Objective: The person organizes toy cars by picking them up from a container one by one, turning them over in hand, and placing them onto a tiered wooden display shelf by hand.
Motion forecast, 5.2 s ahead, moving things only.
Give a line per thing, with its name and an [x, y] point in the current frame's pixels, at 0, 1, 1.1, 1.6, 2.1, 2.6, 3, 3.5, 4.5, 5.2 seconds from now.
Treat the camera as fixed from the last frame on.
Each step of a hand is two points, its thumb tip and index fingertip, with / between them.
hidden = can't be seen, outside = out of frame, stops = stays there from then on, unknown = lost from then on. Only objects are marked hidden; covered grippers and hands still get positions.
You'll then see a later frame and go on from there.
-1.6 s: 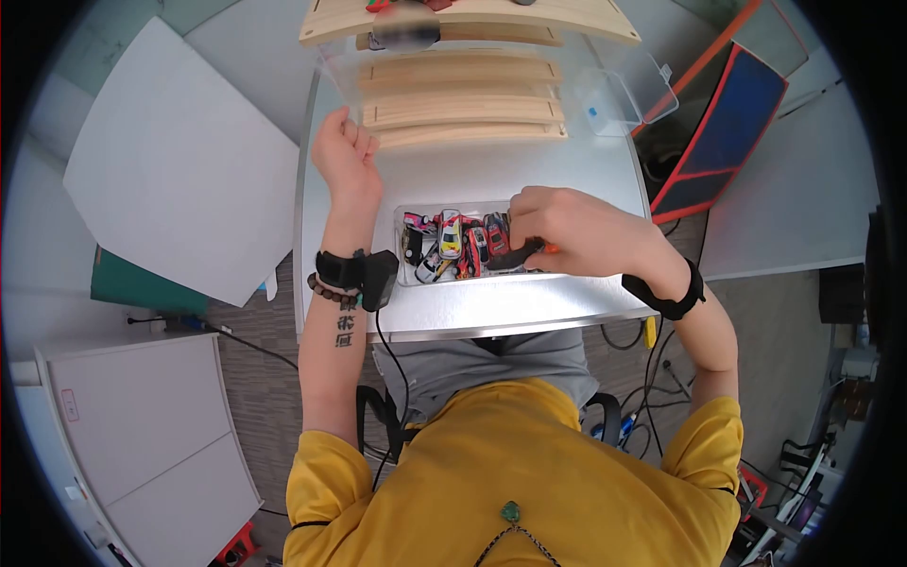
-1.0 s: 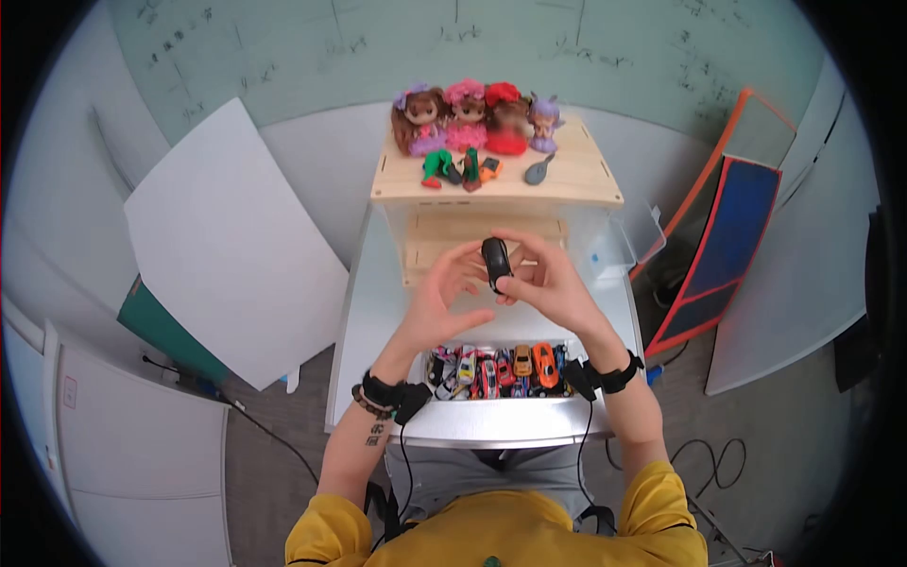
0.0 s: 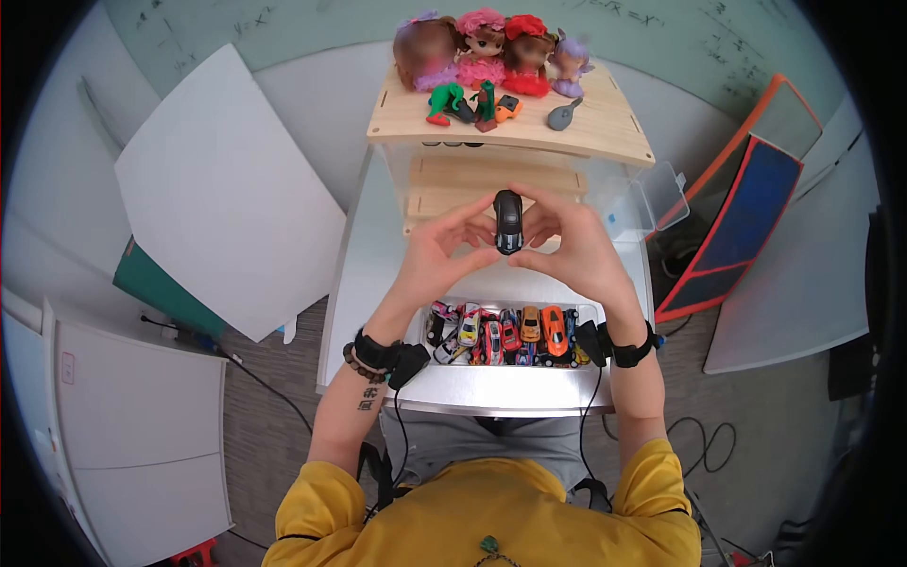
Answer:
black toy car: [507, 221] [506, 220] [507, 221] [503, 222] [501, 226] [501, 227] [498, 229] [500, 233] [493, 239] [490, 241]
left hand: [496, 261]/[494, 196] [496, 257]/[495, 205] [498, 257]/[494, 200] [497, 263]/[490, 196] [502, 267]/[495, 199] [503, 271]/[492, 195] [500, 264]/[491, 198] [500, 261]/[492, 213] [488, 240]/[495, 211] [491, 249]/[480, 235]
right hand: [517, 261]/[511, 187] [515, 258]/[510, 189] [516, 254]/[511, 185] [516, 257]/[506, 188] [509, 266]/[496, 189] [510, 263]/[501, 197] [509, 268]/[498, 197] [505, 272]/[496, 206] [508, 274]/[496, 203] [501, 278]/[492, 210]

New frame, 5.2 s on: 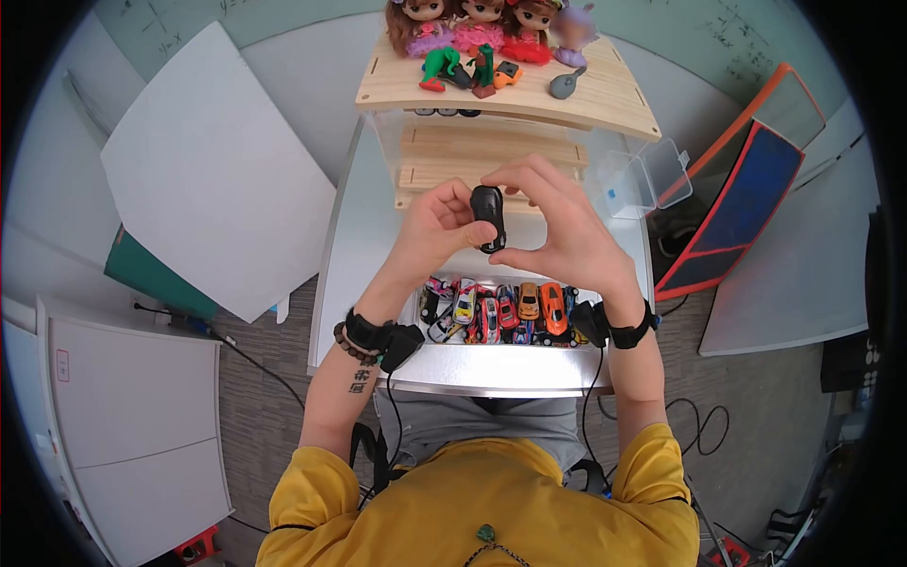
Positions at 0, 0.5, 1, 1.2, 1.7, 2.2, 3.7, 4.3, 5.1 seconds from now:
black toy car: [489, 217] [491, 218] [490, 218] [491, 218] [494, 216] [493, 215] [496, 116] stops
left hand: [490, 225]/[478, 210] [479, 205]/[479, 201] [480, 206]/[480, 199] [482, 208]/[480, 199] [479, 206]/[489, 187] [478, 207]/[489, 187] [345, 162]/[356, 169] stops
right hand: [500, 256]/[492, 184] [502, 257]/[493, 178] [501, 260]/[489, 178] [500, 261]/[491, 179] [502, 260]/[493, 180] [501, 258]/[496, 177] [494, 127]/[518, 136] [491, 128]/[512, 134] [498, 137]/[513, 136]

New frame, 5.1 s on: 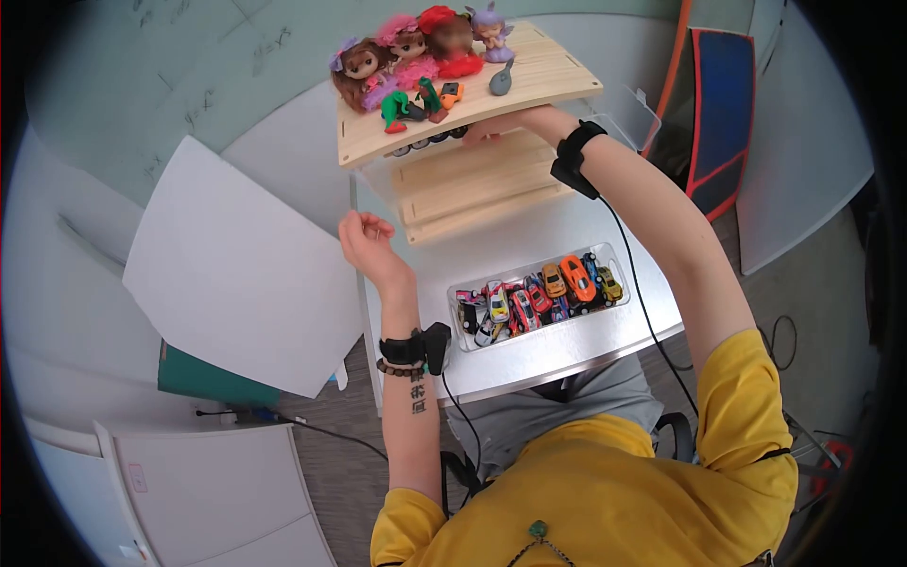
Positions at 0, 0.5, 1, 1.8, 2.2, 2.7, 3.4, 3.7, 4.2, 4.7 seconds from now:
golden-yellow toy car: [553, 281] [553, 281] [553, 281] [553, 281] [553, 281] [553, 281] [555, 283] [559, 263] [507, 198] [521, 164]
right hand: [467, 146]/[480, 141] [459, 143]/[477, 139] [459, 139]/[475, 138] [512, 176]/[511, 179] [568, 275]/[575, 271] [572, 251]/[598, 252] [566, 293]/[556, 274] [565, 269]/[559, 255] [521, 203]/[520, 182] [549, 171]/[548, 148]

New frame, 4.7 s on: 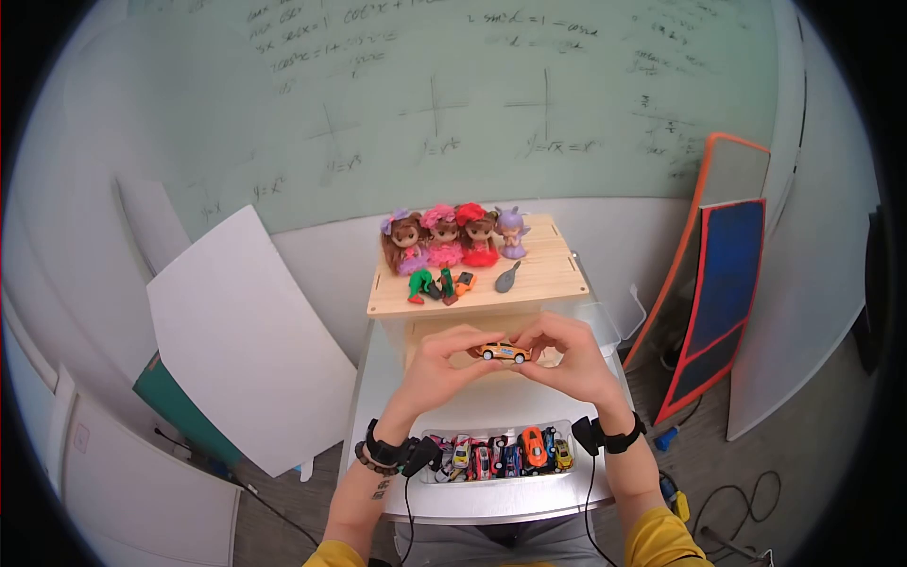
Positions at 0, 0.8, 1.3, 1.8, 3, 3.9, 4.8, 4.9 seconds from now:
left hand: [494, 365]/[500, 332] [515, 373]/[514, 335] [511, 364]/[514, 324] [502, 359]/[501, 327] [490, 358]/[490, 325] stops
right hand: [519, 363]/[522, 347] [543, 353]/[540, 340] [536, 358]/[537, 337] [521, 357]/[521, 331] [514, 371]/[512, 336] [510, 374]/[503, 318] [505, 369]/[501, 317] [505, 368]/[500, 317]

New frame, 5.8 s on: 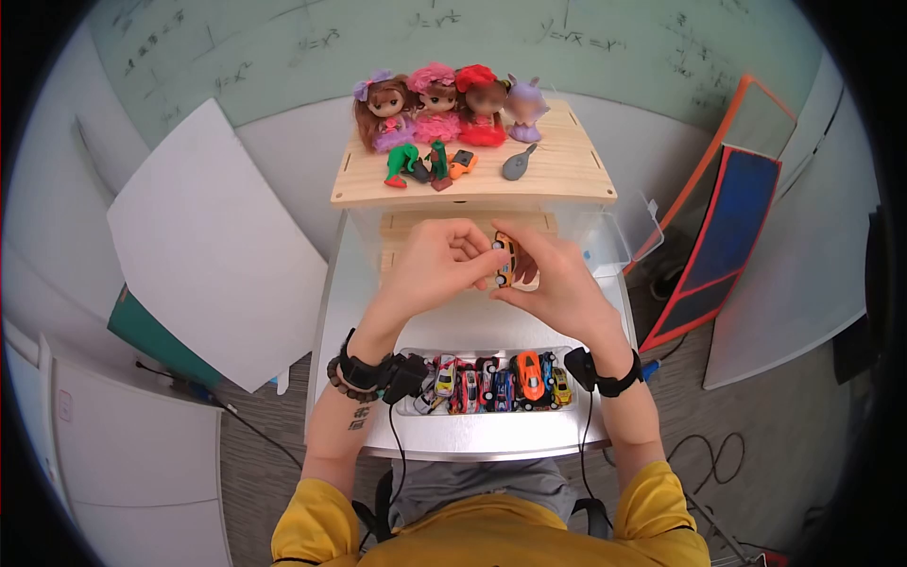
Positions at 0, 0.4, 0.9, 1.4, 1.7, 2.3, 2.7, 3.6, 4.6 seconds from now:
golden-yellow toy car: [505, 259] [502, 255] [488, 205] hidden hidden hidden hidden [483, 199] [483, 199]
left hand: [507, 260]/[491, 260] [320, 195]/[340, 251] [306, 239]/[321, 259] [324, 246]/[325, 266] [328, 245]/[325, 271] [330, 247]/[325, 274] [329, 250]/[324, 276] [342, 269]/[330, 270] [364, 272]/[358, 260]
right hand: [500, 291]/[498, 225] [505, 289]/[501, 230] [477, 221]/[495, 196] [470, 203]/[478, 180] [474, 206]/[487, 181] [477, 204]/[484, 184] [479, 205]/[484, 192] [609, 277]/[610, 287] [584, 270]/[585, 287]

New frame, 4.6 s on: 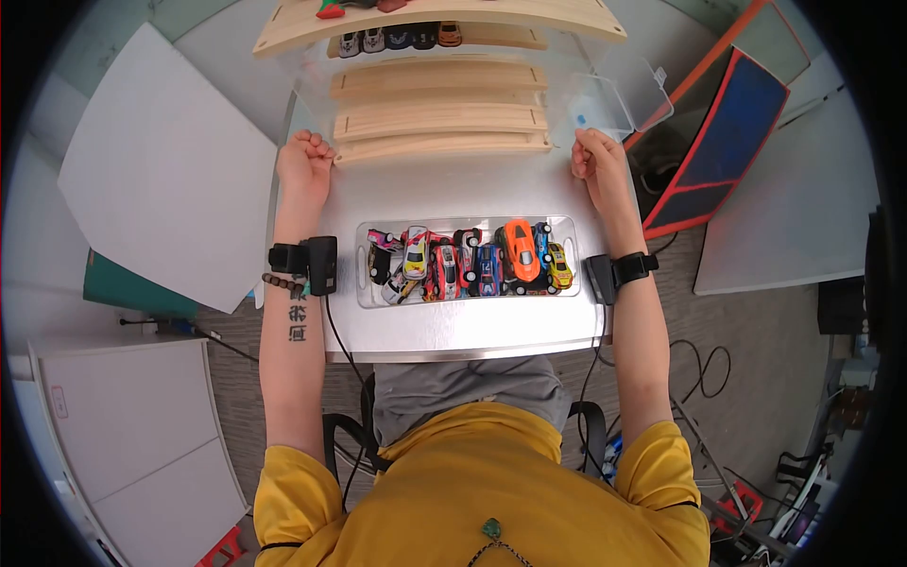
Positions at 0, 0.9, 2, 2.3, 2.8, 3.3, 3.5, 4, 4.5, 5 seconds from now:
bright orange toy sports car: [522, 249] [522, 249] [523, 253] [523, 253] [520, 259] [517, 211] [508, 171] [489, 117] stops
left hand: [315, 148]/[306, 136] [283, 131]/[292, 122] [319, 123]/[314, 142] [337, 122]/[326, 148] [385, 137]/[358, 151] [492, 244]/[505, 173] [497, 195]/[511, 121] [478, 145]/[471, 93] [467, 145]/[465, 103] [457, 137]/[452, 100]
right hand: [579, 130]/[581, 150] [568, 136]/[568, 154] [534, 282]/[519, 230] [536, 283]/[518, 231] [537, 273]/[512, 241] [536, 250]/[506, 191] [539, 226]/[507, 144] [540, 144]/[533, 96] [531, 132]/[521, 108] [518, 134]/[509, 94]

